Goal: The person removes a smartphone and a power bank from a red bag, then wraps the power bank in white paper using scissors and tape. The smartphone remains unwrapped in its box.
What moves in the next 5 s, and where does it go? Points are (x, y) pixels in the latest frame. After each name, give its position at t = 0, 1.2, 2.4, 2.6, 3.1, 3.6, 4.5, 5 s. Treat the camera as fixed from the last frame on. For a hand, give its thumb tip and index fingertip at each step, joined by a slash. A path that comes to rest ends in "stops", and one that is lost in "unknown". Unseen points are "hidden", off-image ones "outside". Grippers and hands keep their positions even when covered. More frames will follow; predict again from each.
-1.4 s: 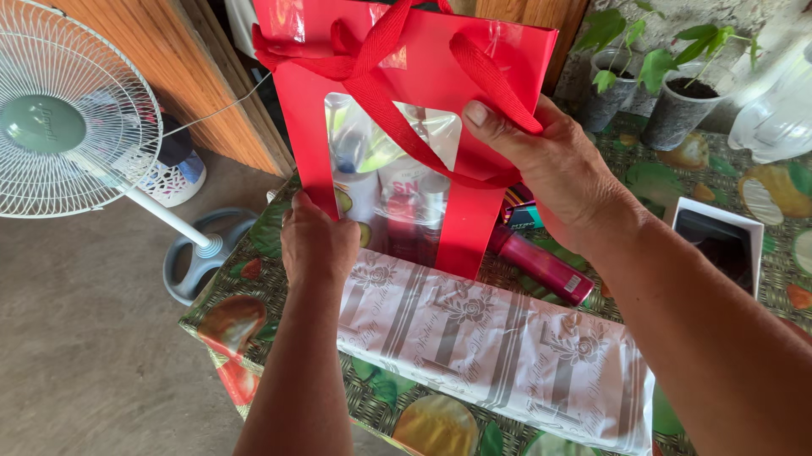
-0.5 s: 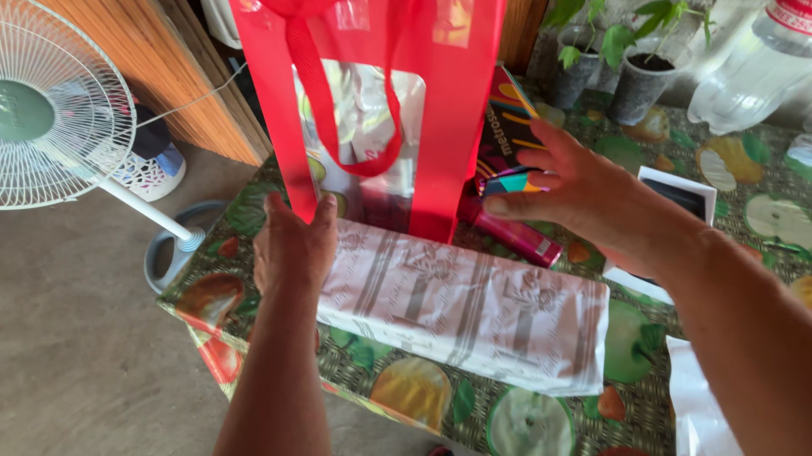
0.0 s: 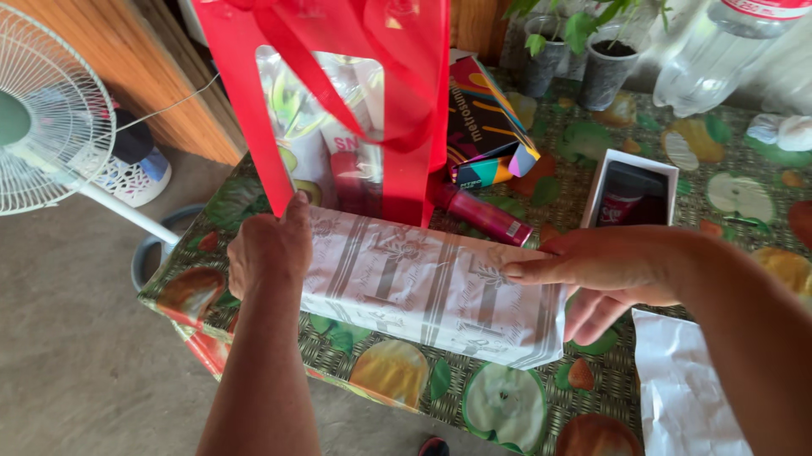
gift box wrapped in silver-patterned paper: (419, 285) (386, 296) stops
black smartphone: (631, 200) (631, 200) (631, 200) (631, 200) (681, 221) (679, 223) (682, 219) (684, 218)
open white phone box: (631, 203) (631, 203) (623, 217) (621, 218) (651, 222) stops
left hand: (304, 194)/(286, 227) (497, 155)/(479, 118) (588, 204)/(566, 199) (590, 218)/(578, 224) (620, 240)/(615, 217) (614, 261)/(615, 237) (643, 244)/(616, 249) (648, 249)/(621, 258)
right hand: (506, 264)/(521, 263) (653, 221)/(645, 224) (671, 229)/(676, 203) (659, 238)/(666, 214) (670, 270)/(685, 231) (674, 285)/(689, 234) (689, 280)/(694, 236) (693, 281)/(691, 244)

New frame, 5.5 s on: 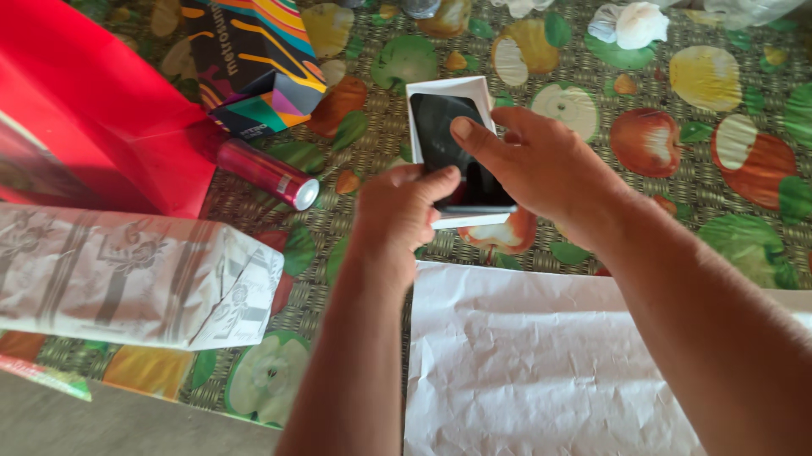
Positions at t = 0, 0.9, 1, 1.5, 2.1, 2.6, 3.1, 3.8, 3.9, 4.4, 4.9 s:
black smartphone: (457, 149) (495, 119) (489, 122) (475, 120) (473, 99) (481, 108) (485, 118) (491, 138) (490, 142) (487, 141) (481, 132)
open white phone box: (457, 151) (457, 154) (458, 154) (451, 123) (480, 106) (482, 106) (487, 119) (490, 142) (488, 146) (487, 146) (481, 140)
left hand: (452, 176)/(446, 180) (442, 182)/(408, 168) (421, 177)/(409, 171) (429, 150)/(419, 123) (442, 173)/(430, 98) (476, 166)/(446, 95) (464, 187)/(438, 112) (456, 198)/(467, 125) (457, 198)/(471, 128) (478, 191)/(473, 134) (476, 177)/(473, 152)
right hand: (459, 129)/(480, 145) (482, 131)/(497, 94) (481, 138)/(497, 100) (452, 135)/(483, 99) (443, 119)/(510, 59) (460, 106)/(516, 82) (496, 118)/(511, 86) (503, 142)/(510, 122) (505, 148)/(512, 128) (506, 158)/(522, 137) (489, 156)/(510, 126)

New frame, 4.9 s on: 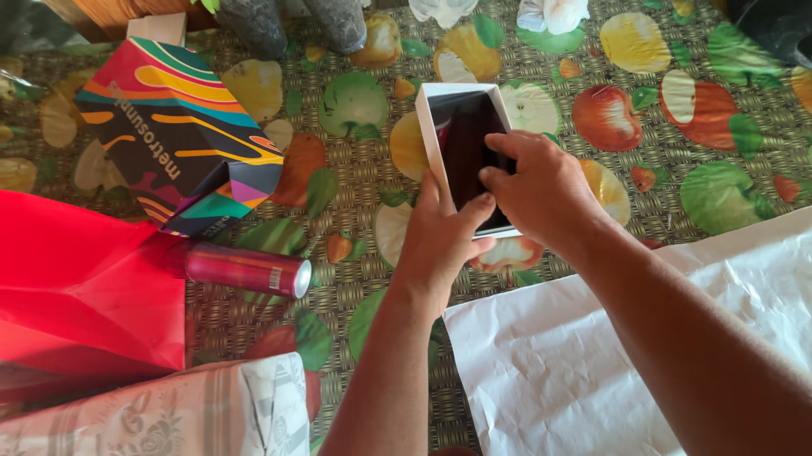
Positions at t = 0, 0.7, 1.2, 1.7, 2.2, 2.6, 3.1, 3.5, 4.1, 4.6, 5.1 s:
black smartphone: (472, 155) (457, 161) (462, 170) (479, 171) (494, 192) stops
open white phone box: (469, 160) (456, 161) (464, 169) (478, 169) (488, 188) stops
left hand: (489, 203)/(469, 176) (521, 236)/(424, 187) (514, 249)/(427, 195) (524, 251)/(441, 196) (613, 192)/(539, 108) outside outside outside outside outside outside
right hand: (485, 174)/(492, 136) (476, 184)/(487, 139) (484, 190)/(498, 171) (509, 199)/(515, 176) (610, 160)/(617, 131) outside outside outside outside outside outside

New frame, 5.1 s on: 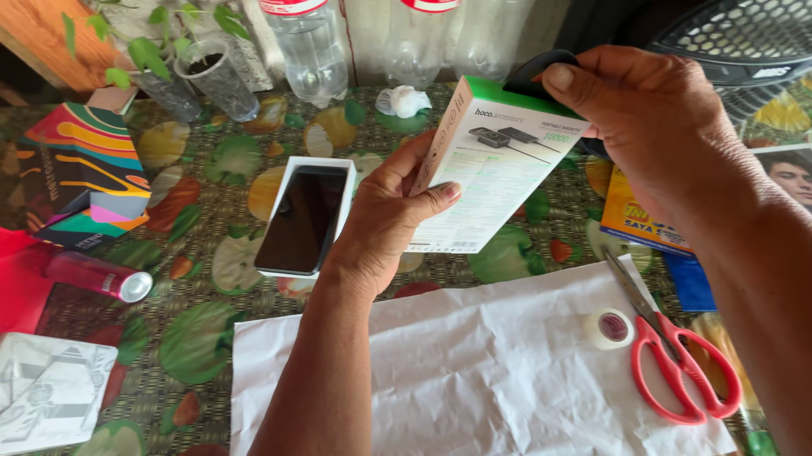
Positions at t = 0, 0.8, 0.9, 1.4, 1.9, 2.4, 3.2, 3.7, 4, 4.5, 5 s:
white and green power bank box: (492, 167) (445, 173) (439, 177) (404, 178) (412, 223) (434, 198) (445, 207) (414, 190) (416, 173) (401, 175) (413, 203)
left hand: (460, 191)/(454, 128) (445, 155)/(442, 102) (453, 141)/(451, 92) (454, 163)/(456, 101) (446, 161)/(462, 134) (518, 266)/(488, 102) (495, 177)/(514, 92) (399, 76)/(478, 132) (387, 25)/(470, 59) (419, 64)/(481, 79) (434, 87)/(493, 118)
right hand: (552, 76)/(539, 82) (543, 66)/(529, 68) (527, 74)/(509, 65) (498, 134)/(498, 112) (506, 152)/(509, 145) (526, 131)/(532, 133) (513, 74)/(498, 71) (520, 77)/(505, 93) (514, 87)/(502, 68) (512, 100)/(505, 76) (514, 153)/(506, 127)

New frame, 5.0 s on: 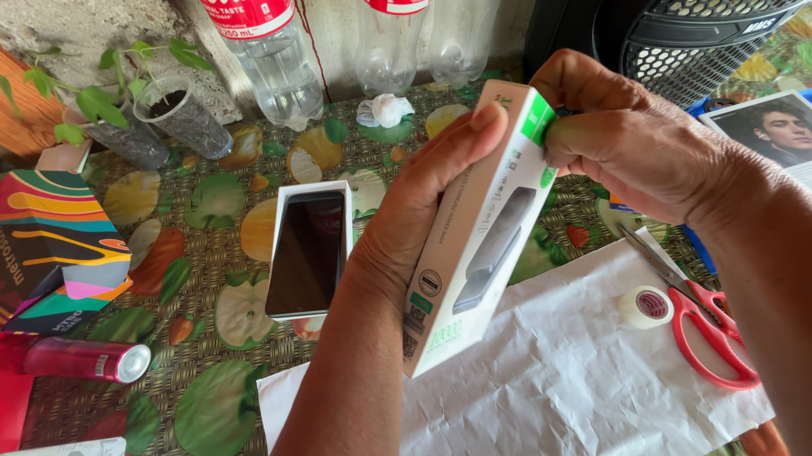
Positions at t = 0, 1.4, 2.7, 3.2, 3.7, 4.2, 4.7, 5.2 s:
white and green power bank box: (476, 228) (435, 127) (447, 147) (452, 161) (444, 163) (450, 158) (449, 151) (428, 112)
left hand: (497, 99)/(530, 119) (414, 55)/(373, 88) (392, 92)/(440, 124) (411, 93)/(443, 132) (391, 98)/(431, 137) (391, 101)/(432, 138) (391, 101)/(430, 136) (359, 100)/(363, 99)
right hand: (547, 151)/(531, 125) (539, 95)/(453, 128) (518, 169)/(521, 125) (525, 184)/(532, 158) (537, 162)/(515, 154) (527, 156)/(480, 99) (516, 171)/(519, 116) (550, 146)/(557, 96)

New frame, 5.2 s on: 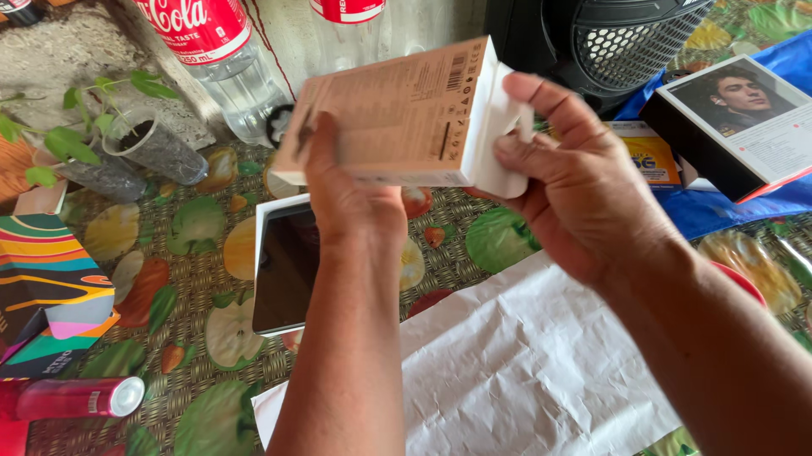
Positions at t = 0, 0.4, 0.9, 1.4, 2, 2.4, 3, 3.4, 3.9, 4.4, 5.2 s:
white and green power bank box: (387, 117) (330, 123) (316, 122) (322, 136) (339, 136) (344, 144) (333, 137) (276, 148) (271, 132) (343, 149) (417, 143)
white plastic inner tray: hidden hidden hidden hidden hidden (403, 154) (400, 195) (386, 228) (403, 243) (454, 252) (578, 180)
left hand: (317, 112)/(325, 112) (238, 102)/(319, 57) (227, 99)/(308, 57) (215, 124)/(305, 78) (262, 107)/(343, 90) (271, 119)/(357, 107) (265, 109)/(338, 93) (195, 133)/(260, 89) (190, 137)/(266, 88) (324, 155)/(349, 150) (416, 143)/(397, 143)
right hand: (506, 136)/(508, 87) (459, 186)/(449, 146) (425, 179)/(441, 140) (413, 183)/(435, 140) (399, 186)/(417, 159) (401, 196)/(402, 130) (394, 231)/(403, 183) (440, 281)/(429, 242) (452, 227)/(438, 222) (509, 251)/(500, 241) (634, 208)/(622, 197)

